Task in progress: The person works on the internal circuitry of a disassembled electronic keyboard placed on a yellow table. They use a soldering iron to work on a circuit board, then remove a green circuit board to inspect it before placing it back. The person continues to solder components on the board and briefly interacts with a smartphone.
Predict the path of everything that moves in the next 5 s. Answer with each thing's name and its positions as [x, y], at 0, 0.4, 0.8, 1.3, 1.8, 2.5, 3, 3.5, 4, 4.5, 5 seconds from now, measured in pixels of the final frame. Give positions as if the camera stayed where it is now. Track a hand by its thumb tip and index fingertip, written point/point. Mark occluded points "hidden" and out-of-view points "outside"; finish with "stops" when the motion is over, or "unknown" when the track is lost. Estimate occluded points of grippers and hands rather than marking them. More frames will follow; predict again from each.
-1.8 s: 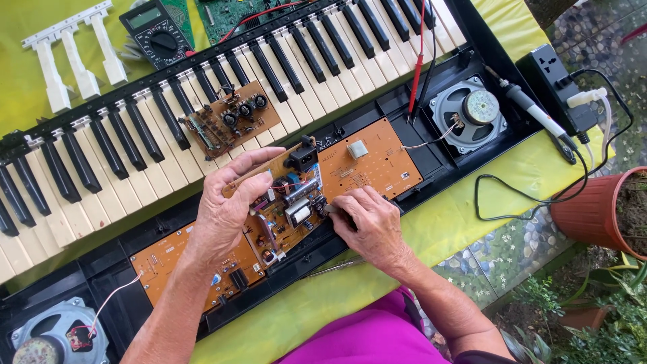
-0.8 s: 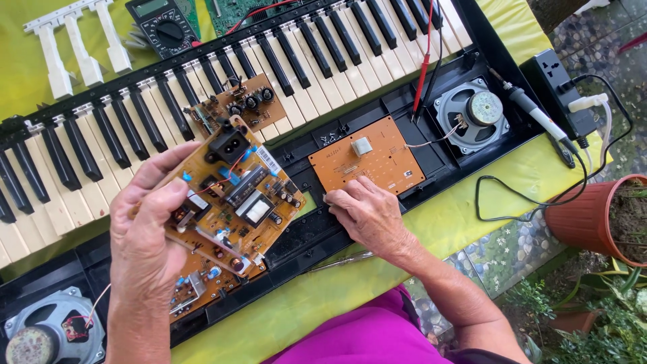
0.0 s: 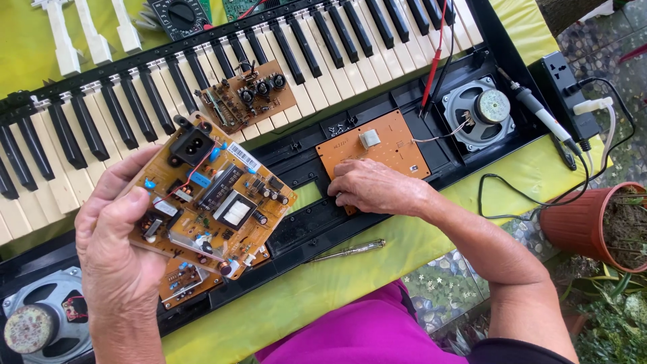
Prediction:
power supply circuit board with orange top and green underside: [207, 197] [206, 206] [212, 212] [221, 211] [225, 221] [211, 238] [206, 233] [212, 237] [212, 239] [194, 247] [214, 208]
left hand: [143, 195]/[154, 152] [139, 208]/[151, 164] [148, 213]/[159, 170] [159, 210]/[170, 169] [162, 219]/[174, 180] [143, 242]/[157, 200] [129, 240]/[140, 198] [135, 238]/[145, 198] [130, 239]/[140, 200] [40, 271]/[125, 192] [157, 247]/[143, 192]
right hand: [336, 202]/[333, 199] [337, 205]/[338, 193] [332, 208]/[338, 192] [330, 207]/[335, 191] [327, 206]/[333, 191] [328, 204]/[329, 188] [299, 256]/[298, 242] [285, 265]/[272, 259] [283, 266]/[265, 257] [290, 264]/[262, 247] [290, 223]/[288, 215]

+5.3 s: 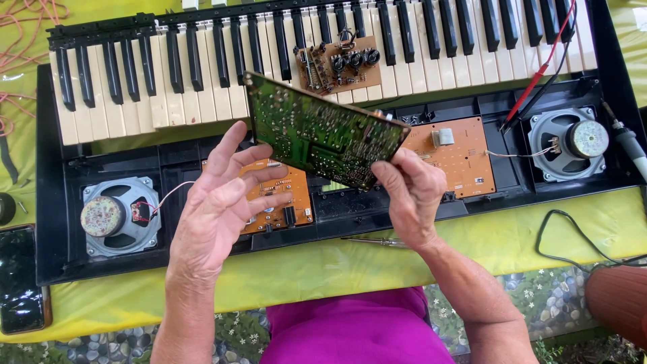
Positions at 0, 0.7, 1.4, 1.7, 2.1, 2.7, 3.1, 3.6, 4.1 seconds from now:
power supply circuit board with orange top and green underside: [321, 131] [290, 143] [280, 132] [287, 130] [330, 141] [351, 132] [340, 137] [340, 142] [347, 153]
left hand: [243, 181]/[243, 126] [249, 181]/[249, 151] [228, 155]/[219, 132] [237, 146]/[226, 130] [277, 147]/[271, 135] [327, 135]/[322, 141] [337, 157]/[322, 149] [333, 147]/[322, 141] [334, 145]/[331, 147]
right hand: [376, 164]/[377, 154] [342, 174]/[336, 164] [333, 190]/[329, 175] [367, 187]/[359, 161] [393, 127]/[389, 101] [405, 116]/[398, 93] [390, 126]/[399, 102] [385, 136]/[401, 110] [393, 129]/[406, 86]

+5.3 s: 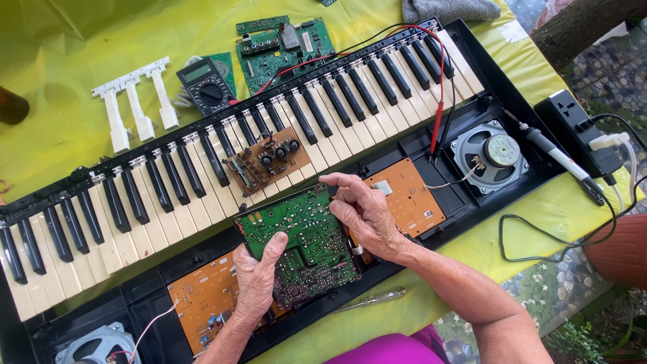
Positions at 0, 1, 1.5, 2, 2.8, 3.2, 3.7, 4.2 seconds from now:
power supply circuit board with orange top and green underside: [298, 246] [287, 229] [296, 239] [301, 240] [304, 242] stops
left hand: [283, 236]/[285, 236] [252, 221]/[255, 230] [261, 235]/[262, 231] [260, 232]/[274, 226] [252, 222]/[256, 204] [255, 220]/[256, 210] [257, 218]/[253, 206] [255, 218]/[250, 211]
right hand: [334, 202]/[324, 178] [321, 209]/[315, 183] [320, 207]/[323, 166] [319, 215]/[315, 174] [320, 213]/[316, 175] [318, 215]/[314, 178] [320, 217]/[312, 179] [324, 216]/[314, 184]

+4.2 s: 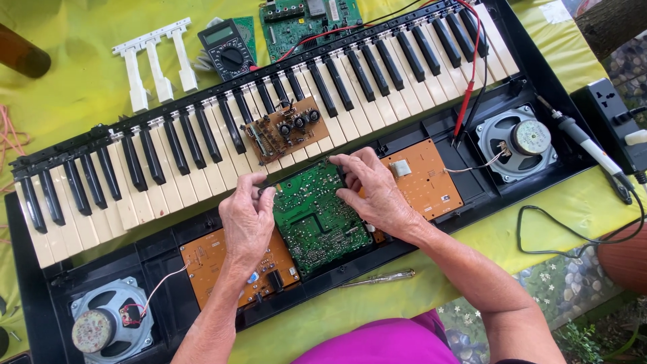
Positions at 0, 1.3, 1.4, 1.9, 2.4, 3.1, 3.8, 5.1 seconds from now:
right hand: [339, 190]/[332, 157] [337, 194]/[333, 161] [337, 194]/[333, 160] [337, 192]/[333, 160] [338, 191]/[335, 159] [376, 152]/[384, 133] [456, 114]/[489, 86] [601, 157]/[625, 149]

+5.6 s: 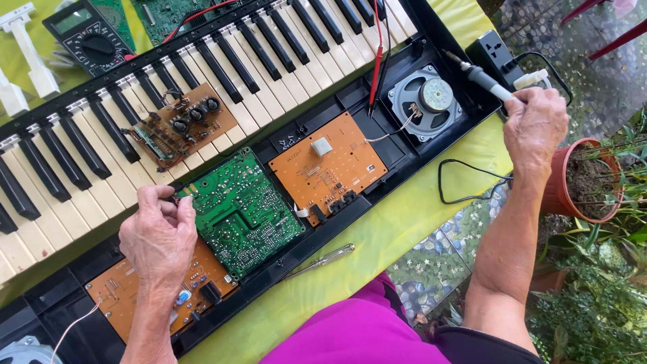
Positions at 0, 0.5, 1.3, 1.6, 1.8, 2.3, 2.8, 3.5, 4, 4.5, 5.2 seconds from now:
white and grey soldering iron: [495, 88] [528, 68] [281, 200] [272, 209] [276, 205] [297, 251] [402, 210] [357, 176] [310, 172] [349, 146] [394, 131]
left hand: [185, 199]/[169, 194] [182, 199]/[168, 193] [239, 219]/[215, 192] [230, 217]/[218, 194] [230, 226]/[220, 202] [246, 226]/[243, 214] [204, 201]/[192, 183] [201, 189]/[189, 189] [186, 193]/[180, 190] [181, 194]/[175, 191] [181, 195]/[177, 198]
right hand: [510, 99]/[516, 98] [552, 87]/[549, 89] [314, 201]/[313, 187] [299, 221]/[295, 215] [290, 269]/[288, 261] [247, 281]/[235, 232] [330, 224]/[323, 179] [284, 191]/[273, 161] [243, 190]/[238, 159] [289, 163]/[286, 136] [326, 145]/[332, 117]

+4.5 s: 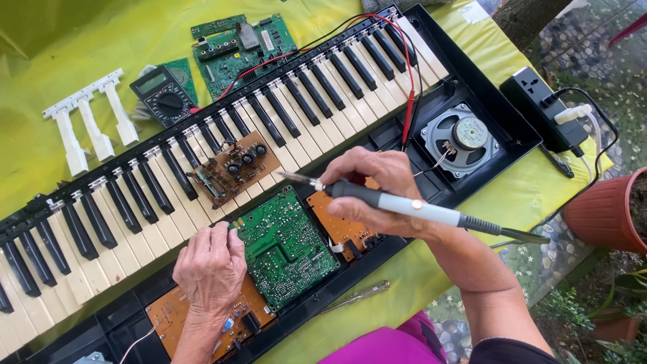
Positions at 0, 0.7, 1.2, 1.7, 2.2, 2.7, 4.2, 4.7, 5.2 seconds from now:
power supply circuit board with orange top and green underside: [283, 247] [284, 248] [282, 249] [284, 249] [283, 249] [283, 249] [265, 236] stops
white and grey soldering iron: [384, 201] [424, 186] [379, 198] [367, 229] [369, 241] [373, 249] [466, 239] [415, 252] [409, 249]
left hand: [230, 228]/[225, 225] [230, 229]/[226, 231] [232, 229]/[228, 232] [232, 229]/[228, 235] [231, 230]/[228, 235] [233, 230]/[228, 238] [339, 257]/[328, 228] [338, 252]/[325, 228] [337, 251]/[326, 227]
right hand: [329, 210]/[326, 184] [362, 191]/[368, 166] [334, 197]/[340, 194] [331, 231]/[336, 227] [332, 235]/[339, 230] [332, 239]/[340, 233] [410, 228]/[414, 217] [370, 247]/[372, 234] [367, 244]/[369, 231]

